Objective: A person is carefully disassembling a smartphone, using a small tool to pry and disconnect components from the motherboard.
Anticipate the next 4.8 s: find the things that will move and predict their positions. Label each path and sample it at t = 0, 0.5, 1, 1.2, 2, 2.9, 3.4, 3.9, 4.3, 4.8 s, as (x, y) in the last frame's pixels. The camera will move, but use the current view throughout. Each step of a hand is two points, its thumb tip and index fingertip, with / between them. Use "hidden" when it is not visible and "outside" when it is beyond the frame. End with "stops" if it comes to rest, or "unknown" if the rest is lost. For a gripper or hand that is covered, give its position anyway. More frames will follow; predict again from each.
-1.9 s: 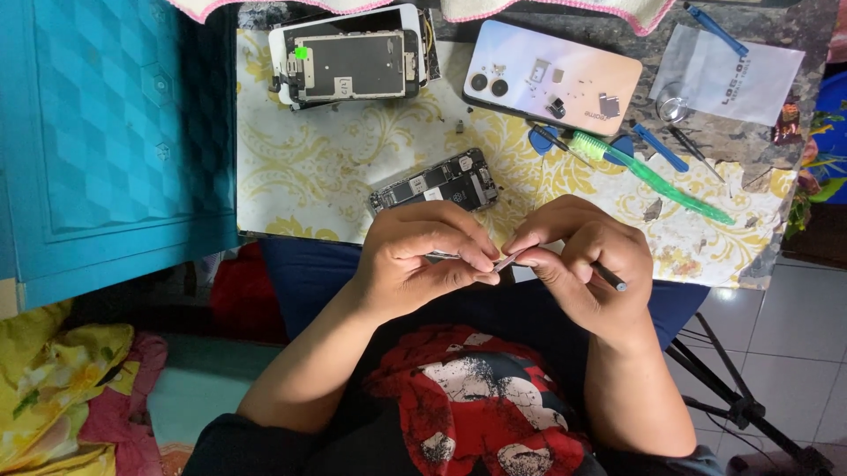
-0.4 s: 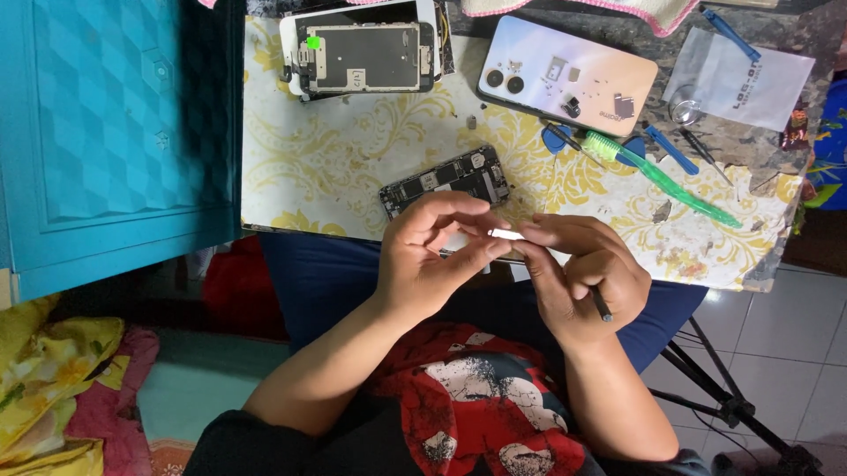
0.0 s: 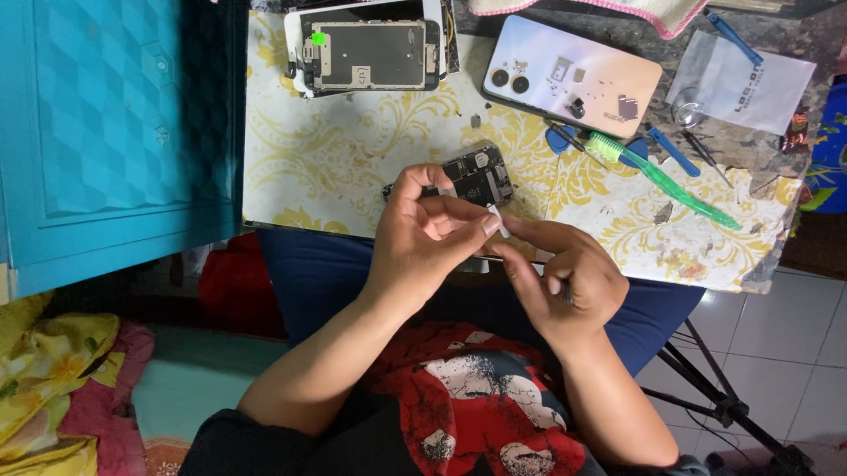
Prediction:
opened smartphone body with exposed battery: (450, 185) (450, 185) (452, 189) (444, 185) (432, 184) (415, 187) (412, 171) (401, 172) stops
small black precision screwdriver: (565, 287) (571, 213) (577, 205) (570, 204) (534, 224) (484, 229) (554, 200) (493, 190) (479, 190) (471, 189)
left hand: (493, 226)/(457, 186) (490, 223)/(453, 189) (456, 227)/(450, 168) (440, 217)/(450, 171) (469, 220)/(462, 214) (433, 217)/(434, 205) (430, 222)/(439, 215) (423, 223)/(428, 218) stops
right hand: (495, 241)/(549, 295) (496, 230)/(559, 246) (501, 216)/(558, 236) (496, 216)/(551, 234) (459, 227)/(514, 252) (454, 233)/(493, 232) (555, 199)/(521, 197) (475, 195)/(515, 168) (466, 195)/(483, 169) (464, 197)/(475, 176)

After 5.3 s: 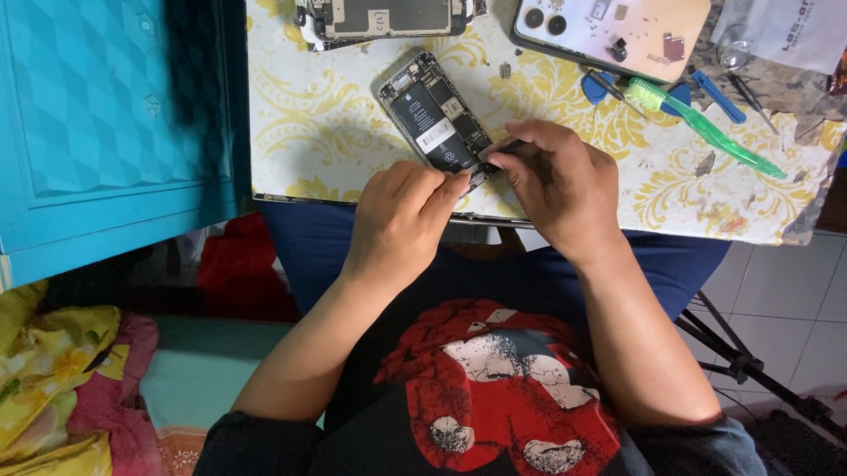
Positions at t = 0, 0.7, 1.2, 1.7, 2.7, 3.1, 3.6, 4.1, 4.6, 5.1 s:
left hand: (456, 184)/(467, 178) (458, 183)/(467, 177) (459, 180)/(461, 181) (457, 185)/(455, 184) (454, 182)/(443, 197) (451, 183)/(447, 191) (451, 186)/(451, 180) (473, 183)/(467, 160) (476, 162)/(466, 168) (404, 169)/(450, 115)
right hand: (495, 152)/(510, 128) (492, 153)/(507, 129) (486, 170)/(496, 162) (461, 166)/(496, 160) (473, 169)/(529, 159) (467, 170)/(486, 156) (481, 168)/(526, 165) (482, 148)/(556, 162) (485, 181)/(519, 157) (492, 143)/(515, 160)

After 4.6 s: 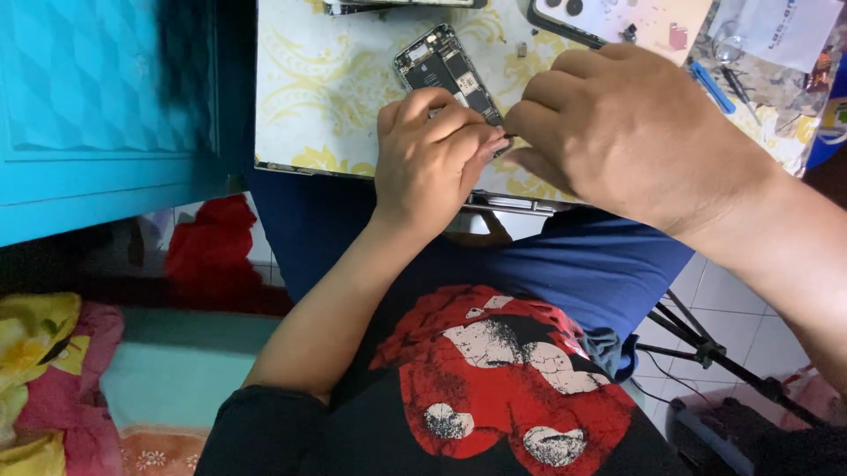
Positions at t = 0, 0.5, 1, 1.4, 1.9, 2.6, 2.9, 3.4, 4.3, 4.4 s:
opened smartphone body with exposed battery: (454, 91) (455, 103) (446, 103) (462, 116) (498, 89) (541, 139) (546, 137) (555, 128) (550, 141) (550, 141)
small black precision screwdriver: hidden hidden hidden hidden (622, 116) (643, 109) (644, 110) (634, 109) (600, 123) (598, 123)
left hand: (502, 132)/(489, 139) (421, 141)/(478, 84) (439, 153)/(490, 90) (442, 157)/(491, 98) (504, 121)/(509, 70) (563, 102)/(567, 60) (582, 101)/(579, 86) (602, 85)/(588, 98) (562, 119)/(571, 51) (564, 118)/(570, 53)
right hand: (508, 152)/(545, 128) (518, 115)/(540, 132) (504, 112)/(527, 131) (504, 133)/(559, 130) (619, 126)/(632, 116) (655, 124)/(663, 123) (655, 121)/(660, 122) (654, 115)/(653, 110) (620, 126)/(621, 118) (618, 126)/(617, 117)

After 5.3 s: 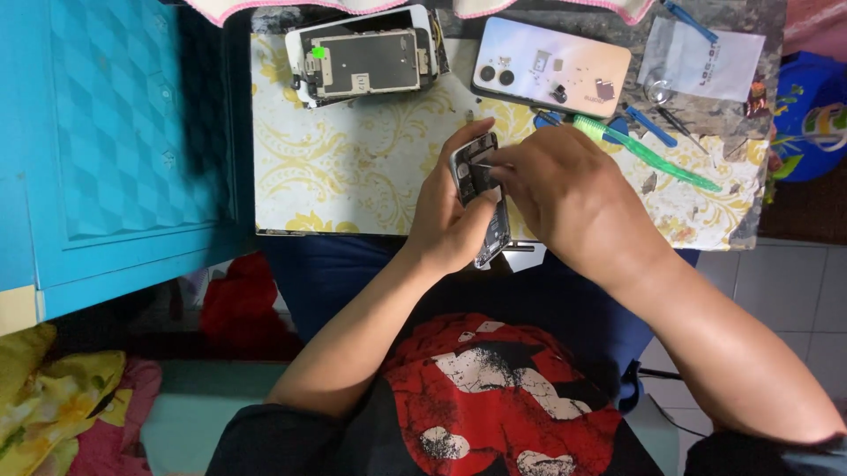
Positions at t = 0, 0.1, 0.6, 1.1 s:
right hand: (495, 178)/(495, 161) (499, 159)/(509, 155) (482, 160)/(487, 150) (493, 173)/(513, 178)

